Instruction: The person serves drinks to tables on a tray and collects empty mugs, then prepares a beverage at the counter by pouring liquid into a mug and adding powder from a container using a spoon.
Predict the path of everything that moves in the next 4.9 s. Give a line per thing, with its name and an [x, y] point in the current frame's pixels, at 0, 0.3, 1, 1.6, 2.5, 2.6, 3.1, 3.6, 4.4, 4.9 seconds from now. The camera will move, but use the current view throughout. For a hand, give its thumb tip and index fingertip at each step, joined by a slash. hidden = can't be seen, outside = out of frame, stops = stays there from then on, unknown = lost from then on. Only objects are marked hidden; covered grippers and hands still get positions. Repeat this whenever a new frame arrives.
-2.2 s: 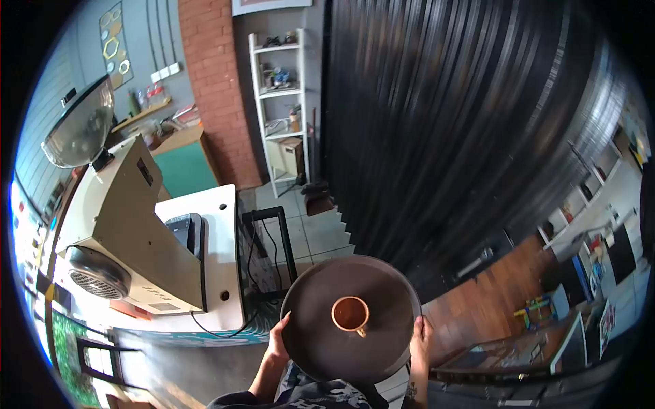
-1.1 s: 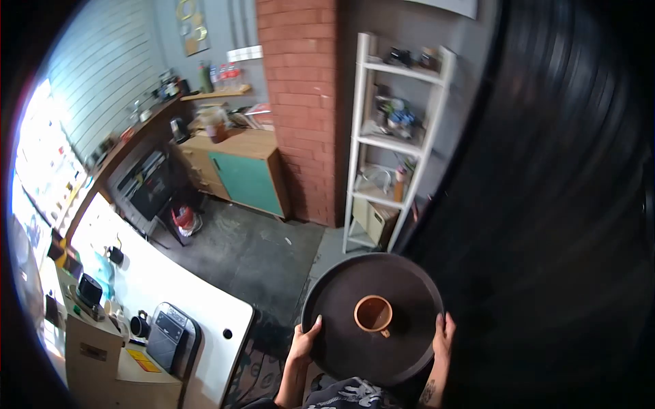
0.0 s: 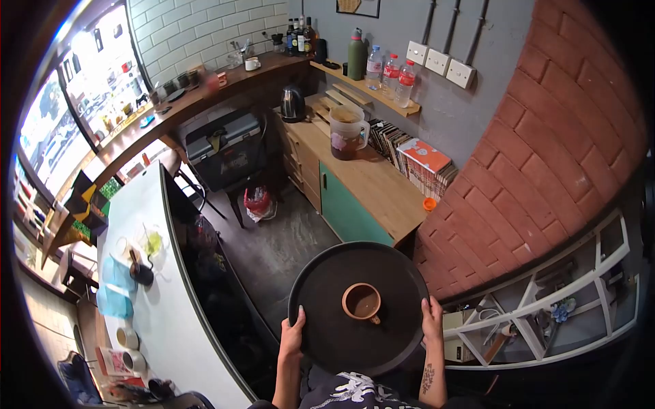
round dark serving tray: [359, 309] [355, 251] [373, 197] [380, 191] [377, 188] [377, 188] [377, 188] hidden hidden hidden
terracotta brown mug: [361, 303] [358, 241] [373, 190] [380, 186] [345, 176] [320, 175] [195, 244] [171, 323] [174, 356] [173, 380]
left hand: [301, 308]/[312, 313] [311, 238]/[318, 245] [344, 183]/[343, 194] [349, 181]/[347, 190] [320, 194]/[317, 197] [309, 188]/[302, 188] [200, 239]/[178, 234] [170, 313]/[154, 329] [170, 342]/[164, 366] [173, 371]/[162, 389]
right hand: [425, 300]/[420, 298] [405, 248]/[405, 246] [409, 202]/[412, 199] [396, 201]/[399, 194] [351, 178]/[351, 184] [329, 176]/[330, 182] [205, 236]/[212, 242] [169, 308]/[179, 308] [163, 341]/[172, 337] [163, 366]/[170, 366]

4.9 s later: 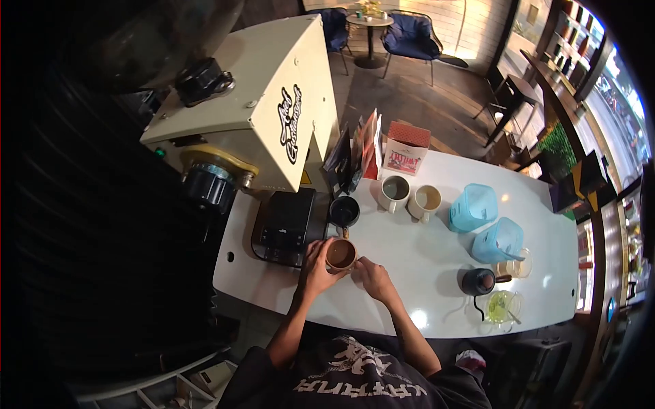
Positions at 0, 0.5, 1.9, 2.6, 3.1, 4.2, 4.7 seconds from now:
terracotta brown mug: [341, 256] [337, 247] [339, 240] stops
left hand: [347, 271]/[334, 238] [344, 261]/[328, 227] [383, 275]/[390, 261] [468, 306]/[478, 277] [490, 292]/[497, 273] [482, 271]/[484, 261] [487, 276]/[486, 272]
right hand: [360, 263]/[358, 266] [357, 256]/[355, 257] [411, 284]/[410, 283] [504, 340]/[500, 339] [512, 330]/[519, 328] [508, 329]/[513, 329] [525, 316]/[530, 314]

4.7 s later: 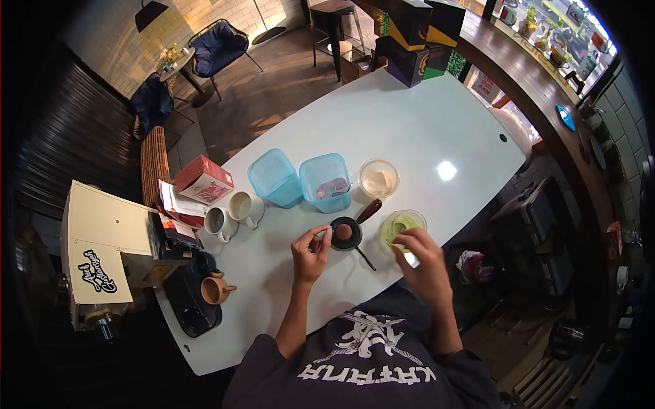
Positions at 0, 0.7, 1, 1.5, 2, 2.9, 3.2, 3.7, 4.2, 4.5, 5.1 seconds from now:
cream ceramic mug: [245, 208] [245, 208] [245, 208] [245, 208] [245, 208] [245, 208] [245, 208] [258, 228] [272, 243] stops
left hand: [331, 231]/[328, 228] [311, 242]/[309, 242] [301, 245]/[300, 245] [294, 245]/[292, 245] [283, 231]/[282, 228] [262, 231]/[249, 230] [256, 222]/[257, 225] [265, 248]/[271, 253] [239, 254]/[240, 256] [262, 201]/[240, 185] [288, 192]/[260, 157]
right hand: [402, 247]/[405, 241] [371, 229]/[364, 222] [369, 224]/[364, 223] [363, 232]/[362, 232] [350, 256]/[360, 249] [358, 265]/[365, 234] [360, 264]/[343, 228] [355, 257]/[341, 225] [350, 252]/[352, 216] [345, 210]/[359, 182] [344, 191]/[343, 182]

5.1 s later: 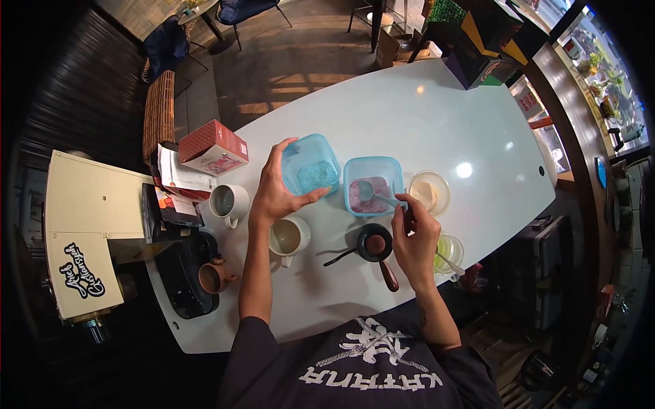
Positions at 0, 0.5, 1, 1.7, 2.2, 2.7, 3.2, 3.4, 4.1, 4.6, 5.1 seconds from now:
blue plastic container with pale powder: [310, 168] [313, 179] [315, 184] [315, 185] [315, 184] hidden hidden hidden [316, 184] stops
long metal spoon: [385, 198] [385, 201] [389, 205] [389, 196] [380, 199] [381, 201] [399, 200] stops
left hand: [326, 194]/[294, 140] [328, 205]/[300, 153] [329, 213]/[301, 159] stops
right hand: [397, 211]/[399, 199] [403, 211]/[402, 200] [406, 212]/[406, 202] [400, 209]/[401, 193] [387, 213]/[389, 198] [402, 208]/[397, 203] [443, 206]/[431, 203] [441, 207]/[429, 203] [454, 210]/[441, 205] [460, 209]/[446, 205] [463, 208]/[447, 204]

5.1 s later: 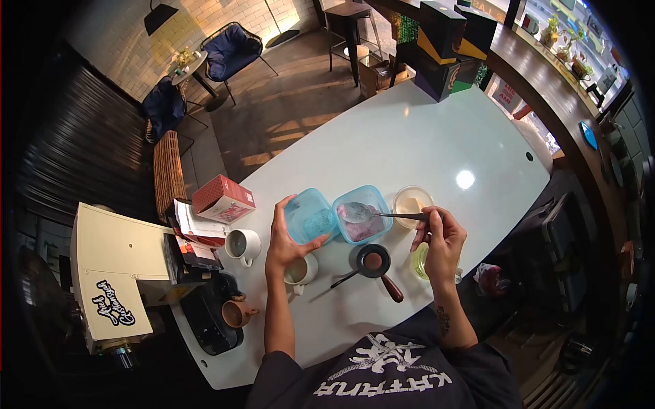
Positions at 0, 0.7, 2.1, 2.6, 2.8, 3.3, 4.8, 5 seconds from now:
cream ceramic mug: [300, 270] [300, 270] [300, 270] [300, 270] [300, 270] [294, 268] [315, 288] [315, 287]
long metal spoon: [385, 215] [386, 213] hidden [394, 215] [391, 220] [337, 249] [328, 278] [338, 274]

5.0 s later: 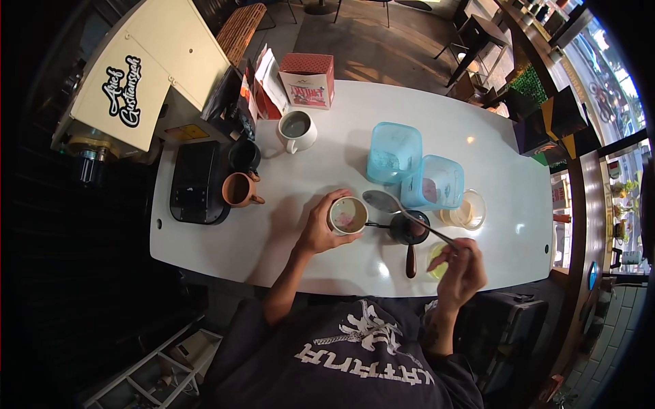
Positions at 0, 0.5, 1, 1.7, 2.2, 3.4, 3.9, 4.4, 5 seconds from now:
cream ceramic mug: [347, 216] [349, 215] [350, 212] [353, 204] stops
long metal spoon: [408, 216] [477, 208] [452, 203] [453, 191] [454, 189] [453, 188] [453, 189] [462, 189] [465, 191]
left hand: [359, 235]/[348, 192] [360, 235]/[352, 191] [365, 231]/[359, 187] [369, 221]/[367, 180] [370, 218]/[367, 178] [374, 217]/[367, 182] stops
right hand: [461, 251]/[457, 239] [519, 246]/[513, 235] [473, 213]/[472, 212] [459, 202]/[465, 195] [459, 201]/[465, 193] [463, 199]/[467, 187] [467, 198]/[469, 189] [484, 201]/[483, 195] [498, 205]/[489, 200]

